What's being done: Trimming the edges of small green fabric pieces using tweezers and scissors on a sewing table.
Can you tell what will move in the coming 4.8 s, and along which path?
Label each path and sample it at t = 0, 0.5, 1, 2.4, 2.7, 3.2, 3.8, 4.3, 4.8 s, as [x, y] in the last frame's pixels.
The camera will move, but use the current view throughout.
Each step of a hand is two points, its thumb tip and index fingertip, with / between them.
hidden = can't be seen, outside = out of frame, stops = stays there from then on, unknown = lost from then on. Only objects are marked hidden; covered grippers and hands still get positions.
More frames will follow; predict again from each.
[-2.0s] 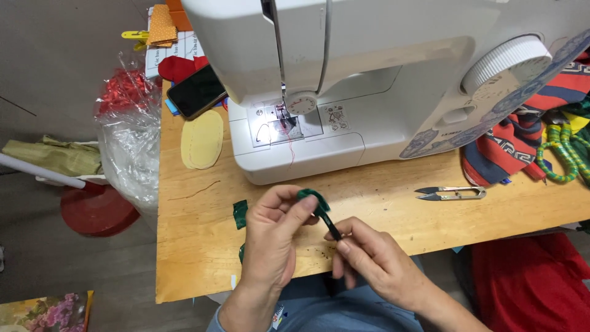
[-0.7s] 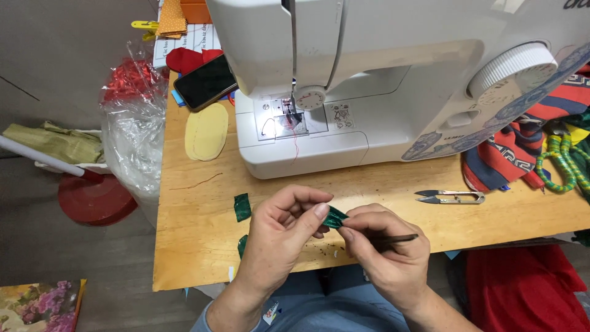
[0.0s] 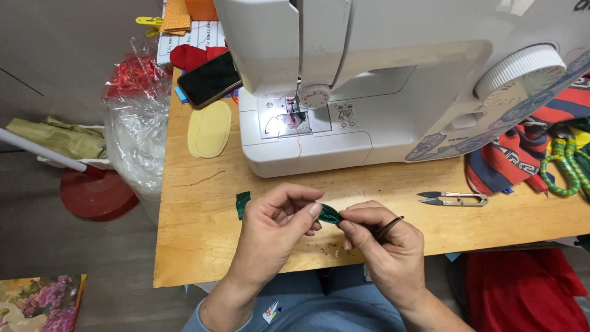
small rounded green fabric piece: [329, 215] [323, 217] [319, 221] [288, 206] [283, 198] [291, 196] stops
small rounded green fabric piece: hidden hidden hidden [244, 252] [243, 249] [298, 233] [325, 212] [327, 228] [335, 211]
black tweezers: [386, 229] [385, 216] [367, 236] [312, 209] [311, 200] [346, 207] [361, 217] [354, 224] [373, 214]
left hand: [319, 209]/[321, 198] [323, 221]/[330, 207] [314, 215]/[321, 210] [242, 239]/[236, 229] [241, 237]/[237, 240] [290, 231]/[282, 217] [307, 238]/[318, 219] [327, 233]/[322, 231] [324, 222]/[321, 221]
right hand: [345, 226]/[344, 218] [338, 231]/[341, 224] [333, 228]/[334, 226] [300, 212]/[302, 205] [306, 206]/[309, 197] [321, 224]/[319, 223] [329, 230]/[328, 219] [336, 237]/[333, 238] [345, 226]/[345, 225]

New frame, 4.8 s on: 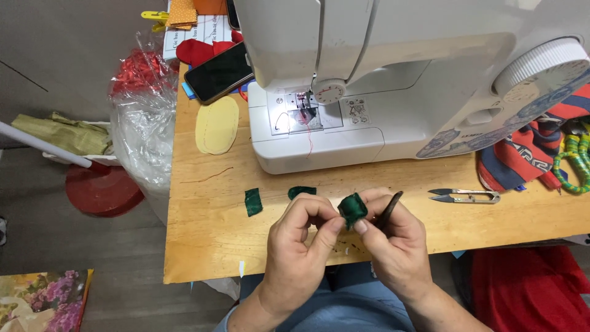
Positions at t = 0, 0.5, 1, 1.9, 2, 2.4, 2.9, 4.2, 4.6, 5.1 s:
small rounded green fabric piece: [352, 208] [348, 222] [345, 223] [353, 219] [350, 214] [345, 220] [345, 218] [319, 201] [314, 196] [325, 202]
black tweezers: [387, 211] [373, 217] [373, 206] [384, 227] [391, 221] [381, 220] [385, 214] [366, 203] [336, 213] hidden
left hand: [338, 219]/[335, 218] [345, 231]/[340, 231] [342, 225]/[338, 230] [345, 226]/[341, 227] [345, 223]/[343, 222] [336, 225]/[335, 223] [339, 228]/[340, 229] [330, 212]/[322, 201] [319, 208]/[315, 196] [335, 214]/[325, 203]
right hand: [358, 223]/[359, 222] [353, 230]/[357, 232] [352, 232]/[353, 231] [358, 222]/[365, 227] [356, 223]/[366, 221] [351, 229]/[353, 222] [353, 229]/[354, 217] [357, 223]/[349, 187] [351, 232]/[334, 199] [343, 227]/[332, 198]

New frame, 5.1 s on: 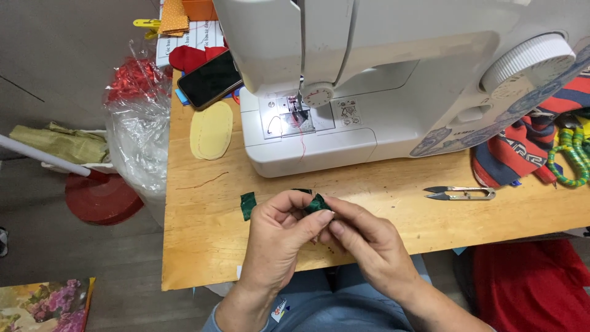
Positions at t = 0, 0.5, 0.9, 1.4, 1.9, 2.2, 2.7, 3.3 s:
small rounded green fabric piece: [317, 204] [337, 210] [368, 208] [366, 202] [359, 204] [359, 203] [361, 207] [342, 203]
left hand: [328, 216]/[317, 205] [343, 215]/[338, 214] [372, 217]/[370, 208] [359, 209]/[361, 200] [351, 211]/[349, 203] [350, 209]/[348, 204] [354, 211]/[353, 211] [340, 206]/[343, 202]
right hand: [336, 229]/[324, 200] [356, 222]/[350, 204] [385, 213]/[382, 208] [380, 210]/[380, 208] [372, 211]/[372, 209] [372, 214]/[372, 208] [369, 212]/[369, 209] [352, 225]/[344, 208]

